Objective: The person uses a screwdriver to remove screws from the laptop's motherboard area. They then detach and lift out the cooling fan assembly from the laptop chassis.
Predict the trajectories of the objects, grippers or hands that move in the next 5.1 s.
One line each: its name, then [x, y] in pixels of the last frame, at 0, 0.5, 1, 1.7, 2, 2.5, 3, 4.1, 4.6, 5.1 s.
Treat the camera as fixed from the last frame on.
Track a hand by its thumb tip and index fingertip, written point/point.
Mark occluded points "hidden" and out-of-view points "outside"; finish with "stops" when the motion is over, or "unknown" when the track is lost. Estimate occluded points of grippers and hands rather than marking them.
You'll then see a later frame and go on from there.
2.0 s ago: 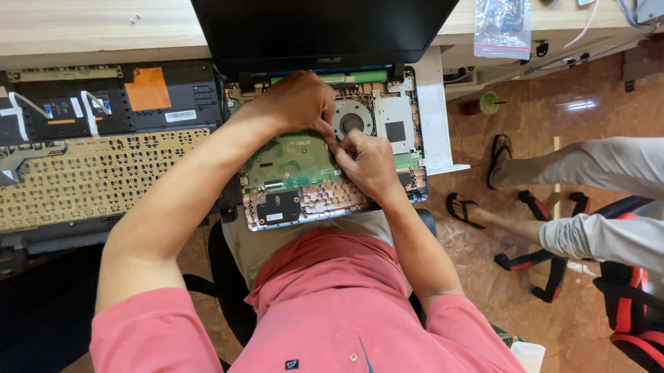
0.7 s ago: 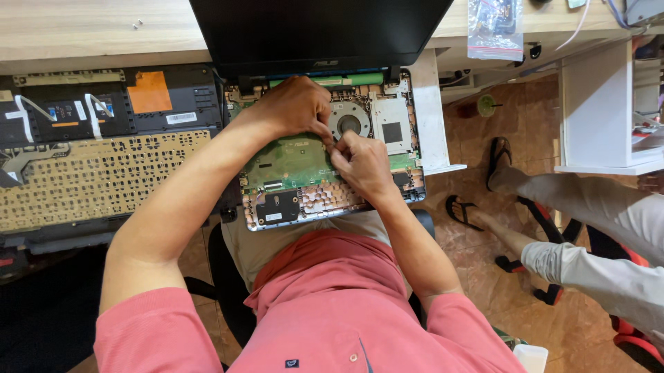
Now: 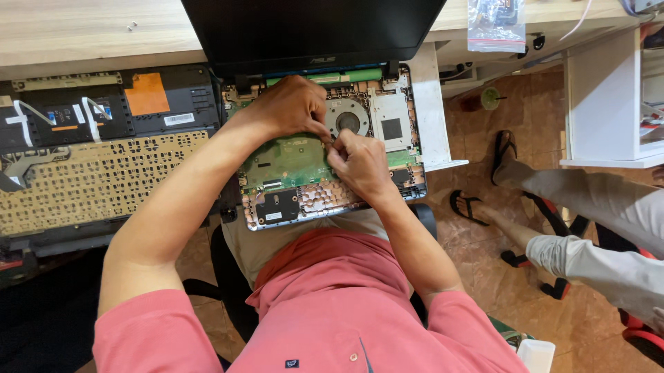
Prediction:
left hand: [332, 136]/[321, 134] [330, 137]/[322, 137] [328, 137]/[322, 137] [330, 138]/[323, 134] [329, 138]/[322, 133] [318, 124]/[320, 123] [292, 179]/[290, 171] [308, 176]/[305, 169] [315, 176]/[310, 168] [316, 176]/[312, 167]
right hand: [329, 148]/[338, 151] [330, 151]/[339, 152] [330, 151]/[340, 152] [331, 150]/[340, 153] [332, 151]/[340, 153] [353, 136]/[349, 134] [337, 145]/[337, 140] [349, 143]/[352, 149] [347, 143]/[342, 140] [350, 142]/[348, 144]

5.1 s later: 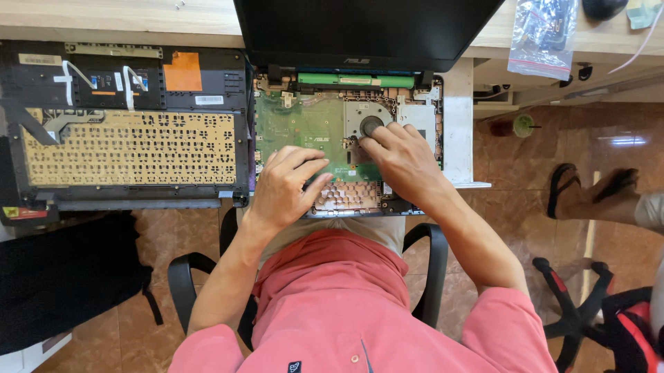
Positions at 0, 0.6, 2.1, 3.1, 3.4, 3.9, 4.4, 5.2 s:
gray precision screwdriver: hidden hidden hidden hidden outside [385, 142] [377, 138] [353, 140]
left hand: [330, 174]/[328, 164] [328, 174]/[326, 165] [328, 147]/[338, 147] [336, 162]/[347, 148] [335, 162]/[347, 146] [356, 152]/[363, 138] [349, 140]/[364, 144] [329, 140]/[349, 144]
right hand: [369, 145]/[368, 147] [358, 148]/[354, 142] [380, 142]/[379, 135] outside/[494, 3] [586, 5]/outside [414, 141]/[410, 138] [376, 140]/[377, 130] [360, 144]/[358, 137]

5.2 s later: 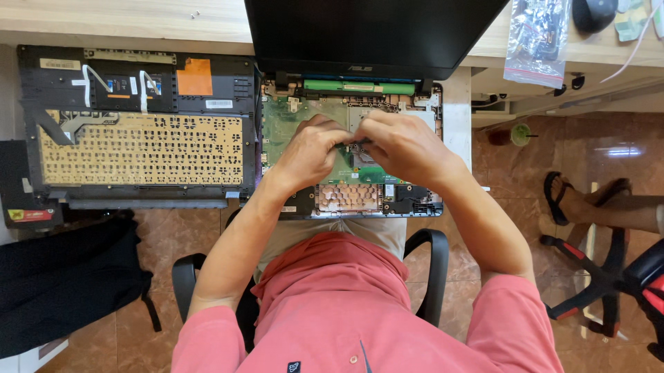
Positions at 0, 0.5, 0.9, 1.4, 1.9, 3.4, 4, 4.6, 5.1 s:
gray precision screwdriver: [358, 141] [349, 140] hidden hidden hidden [420, 141] [447, 142] [412, 127] [407, 124]
left hand: [334, 142]/[354, 146] [351, 143]/[357, 103] [367, 139]/[357, 88] [370, 165]/[345, 105] [378, 180]/[344, 109] [189, 47]/[174, 35] [169, 8]/outside [338, 152]/[334, 135] [339, 157]/[340, 131]
right hand: [365, 145]/[363, 138] [358, 138]/[353, 132] [358, 147]/[356, 134] [358, 144]/[367, 132] [357, 145]/[355, 131] [420, 146]/[430, 137] [447, 144]/[457, 139] [415, 138]/[410, 121] [375, 146]/[382, 118]

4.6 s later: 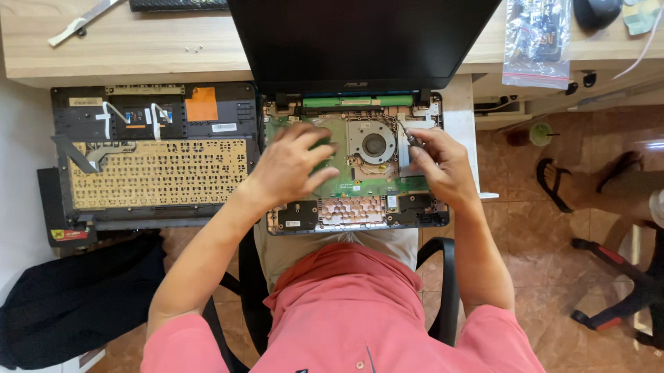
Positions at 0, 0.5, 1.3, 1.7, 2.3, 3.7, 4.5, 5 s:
gray precision screwdriver: [411, 139] [406, 135] [398, 130] [420, 117] [442, 125] [440, 133] [421, 145] [404, 120]
left hand: [338, 167]/[335, 151] [340, 172]/[341, 146] [334, 185]/[330, 161] [339, 175]/[337, 153] [349, 171]/[348, 143] [375, 160]/[394, 123] [361, 171]/[360, 122] [363, 169]/[354, 124]
right hand: [414, 149]/[408, 133] [376, 159]/[382, 131] [397, 142]/[397, 122] [417, 127]/[416, 108] [441, 134]/[440, 127] [438, 143]/[441, 134] [415, 148]/[414, 140] [402, 123]/[388, 118]

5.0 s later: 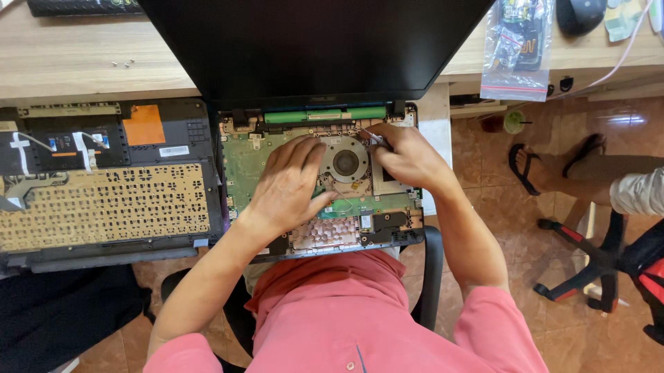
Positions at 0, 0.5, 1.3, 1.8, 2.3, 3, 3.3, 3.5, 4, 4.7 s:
gray precision screwdriver: [378, 140] [382, 127] [377, 127] [372, 130] [368, 144] hidden hidden hidden hidden [400, 147]
left hand: [335, 194]/[324, 146] [332, 196]/[325, 145] [333, 195]/[324, 141] [332, 195]/[312, 133] [333, 195]/[316, 134] [332, 198]/[314, 134] [330, 196]/[311, 132] [331, 196]/[309, 129] [330, 197]/[309, 132] [346, 192]/[363, 141]
right hand: [375, 145]/[361, 136] [380, 142]/[366, 145] [374, 140]/[363, 144] [363, 148]/[361, 140] [357, 189]/[365, 137] [350, 187]/[345, 137] [350, 184]/[339, 134] [346, 184]/[335, 133] [346, 185]/[326, 126] [389, 157]/[378, 124]

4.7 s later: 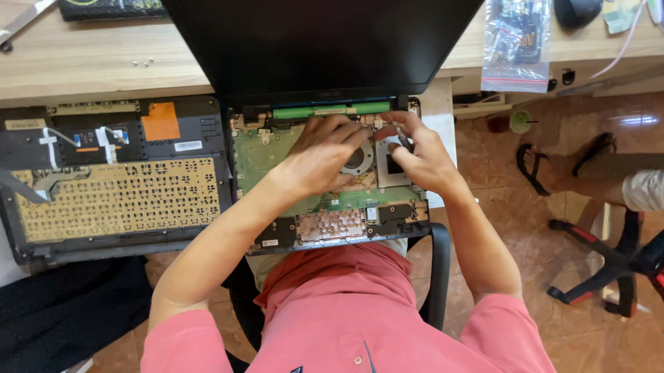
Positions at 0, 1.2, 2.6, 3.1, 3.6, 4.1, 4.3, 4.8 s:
silver laptop cooling fan: [356, 156] [357, 157] [362, 160] [364, 161] [367, 159] [363, 161] [364, 152] [390, 140]
gray precision screwdriver: [403, 138] [409, 132] [409, 142] [410, 142] [412, 138] [402, 137] [411, 134] [442, 145]
left hand: [351, 183]/[366, 133] [351, 183]/[386, 111] [351, 178]/[393, 117] [355, 179]/[396, 115] [359, 181]/[397, 115] [363, 183]/[396, 119] [349, 162]/[349, 101] [306, 176]/[309, 144]
right hand: [392, 147]/[381, 117] [394, 141]/[391, 111] [388, 154]/[395, 109] [390, 150]/[396, 109] [389, 142]/[395, 110] [379, 150]/[380, 144] [386, 143]/[389, 136] [417, 146]/[421, 140]

